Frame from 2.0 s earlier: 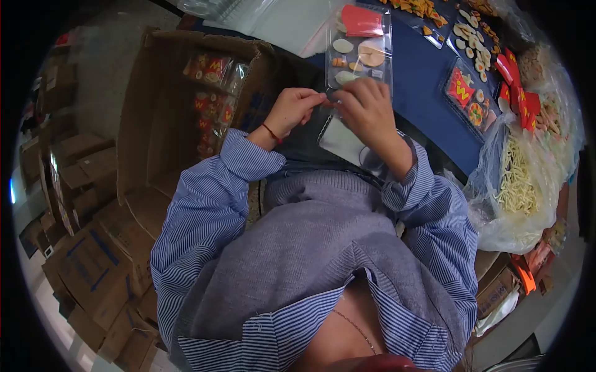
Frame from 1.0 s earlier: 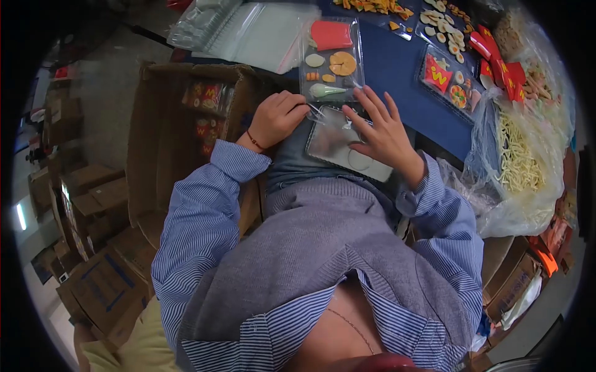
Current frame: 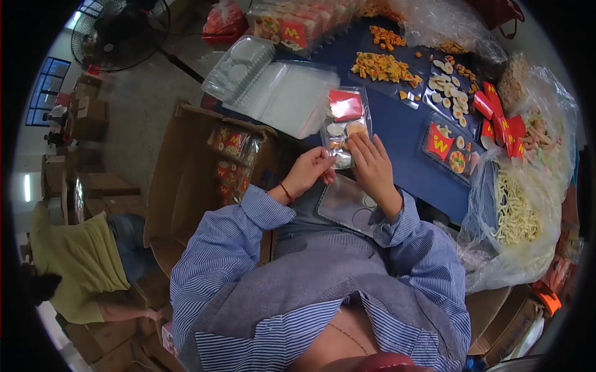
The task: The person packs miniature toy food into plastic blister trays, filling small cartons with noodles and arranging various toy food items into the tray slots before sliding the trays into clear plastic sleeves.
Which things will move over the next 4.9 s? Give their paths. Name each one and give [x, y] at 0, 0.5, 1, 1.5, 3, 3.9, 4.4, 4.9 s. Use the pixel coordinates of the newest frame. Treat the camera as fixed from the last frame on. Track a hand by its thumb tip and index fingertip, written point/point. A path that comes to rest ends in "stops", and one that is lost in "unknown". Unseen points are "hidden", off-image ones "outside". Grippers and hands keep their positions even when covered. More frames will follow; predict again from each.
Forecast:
sleeved toy food tray with green cone: [346, 126] outside hidden hidden hidden hidden hidden hidden
toy food tray with pink cone: [451, 150] [453, 148] [443, 151] [403, 145] [348, 134] [330, 113] [330, 108] [363, 125]
left hand: [330, 155]/[333, 161] outside [331, 85]/[316, 76] [304, 110]/[294, 110] [297, 99]/[286, 98] [300, 103]/[300, 96] [317, 119]/[316, 102] [284, 95]/[282, 94]
right hand: [352, 164]/[350, 141] [427, 147]/[440, 118] [443, 172]/[454, 135] [393, 172]/[402, 124] [349, 154]/[334, 107] [312, 127]/[314, 86] [314, 122]/[330, 83] [349, 143]/[364, 99]

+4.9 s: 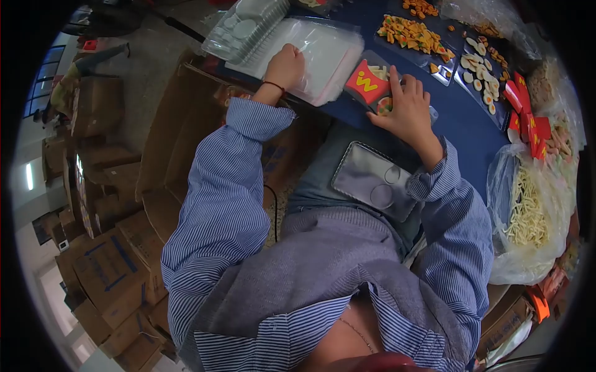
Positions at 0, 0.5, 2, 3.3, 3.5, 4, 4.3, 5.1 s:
toy food tray with pink cone: [387, 95] [387, 98] [345, 73] [372, 89] [390, 96] [352, 85] [346, 75] [333, 67]
left hand: [298, 55]/[295, 53] [291, 63]/[286, 63] [330, 52]/[319, 53] [296, 68]/[290, 67] [307, 72]/[300, 71] [299, 77]/[293, 70] [296, 88]/[290, 84] [373, 87]/[363, 86]
right hand: [372, 114]/[393, 67] [374, 117]/[392, 70] [326, 89]/[336, 42] [352, 104]/[355, 57] [374, 115]/[373, 65] [339, 101]/[319, 60] [326, 94]/[322, 51] [366, 89]/[371, 81]

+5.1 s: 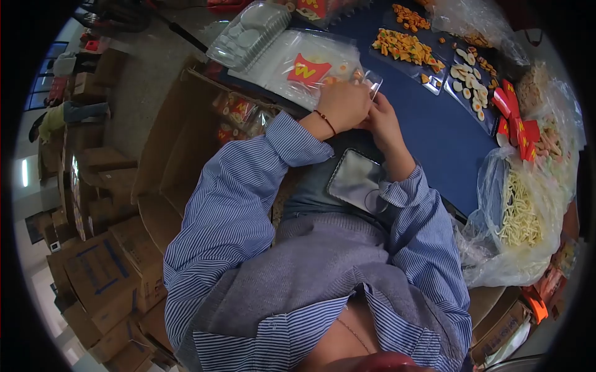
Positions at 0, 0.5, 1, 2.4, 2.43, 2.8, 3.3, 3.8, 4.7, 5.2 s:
toy food tray with pink cone: [331, 77] [333, 110] [336, 103] [356, 102] [355, 102] [354, 102] [353, 104] [353, 104] [356, 118] [357, 121]
clear plastic sleeve: [321, 74] [333, 112] [337, 105] [356, 109] [356, 109] [356, 110] [354, 111] [354, 110] [355, 123] [356, 125]
thin adhesive backing strip: hidden hidden hidden hidden hidden [372, 168] [325, 149] [338, 149] hidden hidden
left hand: [367, 95]/[358, 95] [326, 139]/[328, 145] [341, 147]/[341, 152] [326, 149]/[325, 159] [326, 149]/[325, 158] [325, 149]/[326, 157] [321, 153]/[323, 160] [317, 153]/[321, 159] [315, 159]/[317, 164] [322, 173]/[329, 167]
right hand: [361, 98]/[365, 91] [346, 144]/[333, 114] [355, 151]/[341, 117] [332, 161]/[333, 155] [333, 161]/[334, 156] [407, 214]/[408, 210] [330, 167]/[330, 156] [337, 175]/[339, 169] [427, 253]/[422, 240] [364, 195]/[360, 167]

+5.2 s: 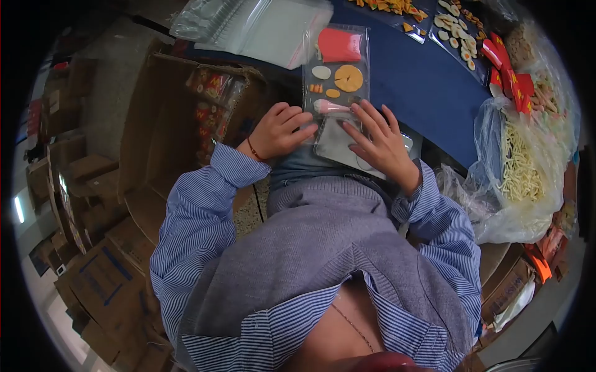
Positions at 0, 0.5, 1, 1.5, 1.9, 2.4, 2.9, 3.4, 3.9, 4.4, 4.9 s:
toy food tray with pink cone: [337, 73] [337, 67] [350, 32] hidden hidden hidden hidden hidden hidden hidden hidden
clear plastic sleeve: [337, 77] [337, 67] [350, 32] hidden hidden hidden hidden hidden hidden hidden hidden
clear blister tray: hidden hidden outside outside outside outside [200, 4] outside [435, 58] [373, 67] [373, 67]
clear blister tray: hidden hidden hidden hidden hidden hidden [210, 9] [346, 2] [444, 83] [436, 106] [458, 117]
left hand: [306, 132]/[312, 124] [307, 98]/[299, 99] [318, 48]/[320, 44] unknown
right hand: [355, 151]/[347, 121] [367, 105]/[366, 96] [364, 63]/[372, 37] [359, 32]/[346, 26] [362, 52]/[355, 48] [247, 40]/[238, 31] [225, 30]/[215, 18] [405, 10]/outside [466, 90]/[465, 75] [426, 135]/[439, 106] [519, 106]/[532, 105]

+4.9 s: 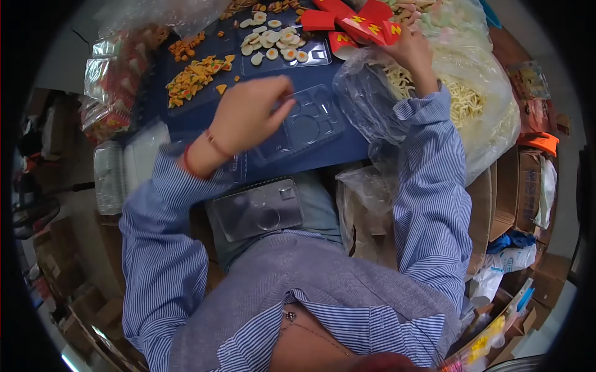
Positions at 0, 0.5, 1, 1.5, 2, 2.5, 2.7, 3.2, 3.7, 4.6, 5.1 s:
small red fries carton: [384, 33] [398, 65] [370, 106] stops
small red fries carton: hidden [375, 32] [405, 56] [391, 118] [385, 107] [399, 95] [416, 110] [387, 132] [397, 116] [406, 128] [404, 132]
left hand: [288, 102]/[286, 93] [368, 41]/[375, 33] [398, 55]/[415, 46] [383, 126]/[398, 104] [381, 111]/[387, 94] [395, 108]/[403, 80] [411, 123]/[425, 92] [379, 137]/[379, 116] [389, 127]/[374, 113] [395, 131]/[385, 120] [393, 140]/[383, 122]
right hand: [383, 41]/[396, 25] [415, 71]/[409, 56] [425, 101]/[425, 100] [427, 87]/[422, 89] [409, 92]/[405, 82] [421, 82]/[418, 82] [428, 81]/[416, 81] [425, 87]/[428, 98] [394, 93]/[404, 94] [408, 85]/[419, 88] [402, 83]/[403, 94]

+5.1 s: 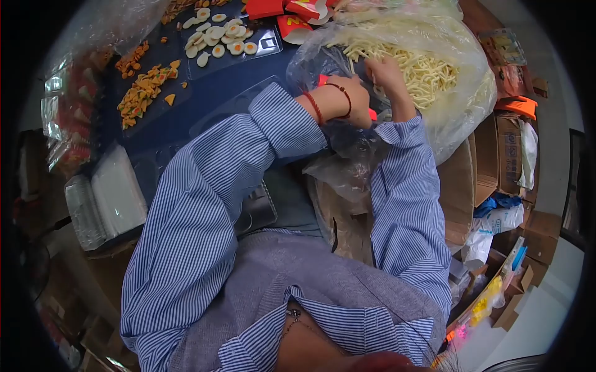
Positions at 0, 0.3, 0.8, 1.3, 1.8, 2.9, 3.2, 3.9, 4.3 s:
small red fries carton: [328, 84] [328, 84] [328, 84] [328, 84] [328, 84] [328, 84] [328, 84] [328, 84] [339, 94]
small red fries carton: [371, 114] [347, 127] [270, 146] [205, 191] [172, 229] [141, 186] [143, 186] [149, 174] [155, 174]
bunch of pale toy noodles: hidden [382, 77] [390, 91] [200, 170] [160, 220] [128, 178] [125, 180] [143, 167] [151, 167]
left hand: [360, 125]/[347, 106] [352, 148]/[355, 105] [292, 163]/[262, 103] [235, 176]/[189, 143] [202, 207]/[153, 186] [155, 183]/[142, 172] [152, 180]/[138, 170] [148, 172]/[141, 160] [320, 112]/[346, 88]
right hand: [364, 61]/[366, 72] [366, 64]/[370, 75] [380, 69]/[382, 85] [207, 149]/[194, 139] [183, 203]/[172, 189] [150, 173]/[142, 171] [152, 169]/[144, 168] [269, 156]/[252, 143] [404, 87]/[416, 83]

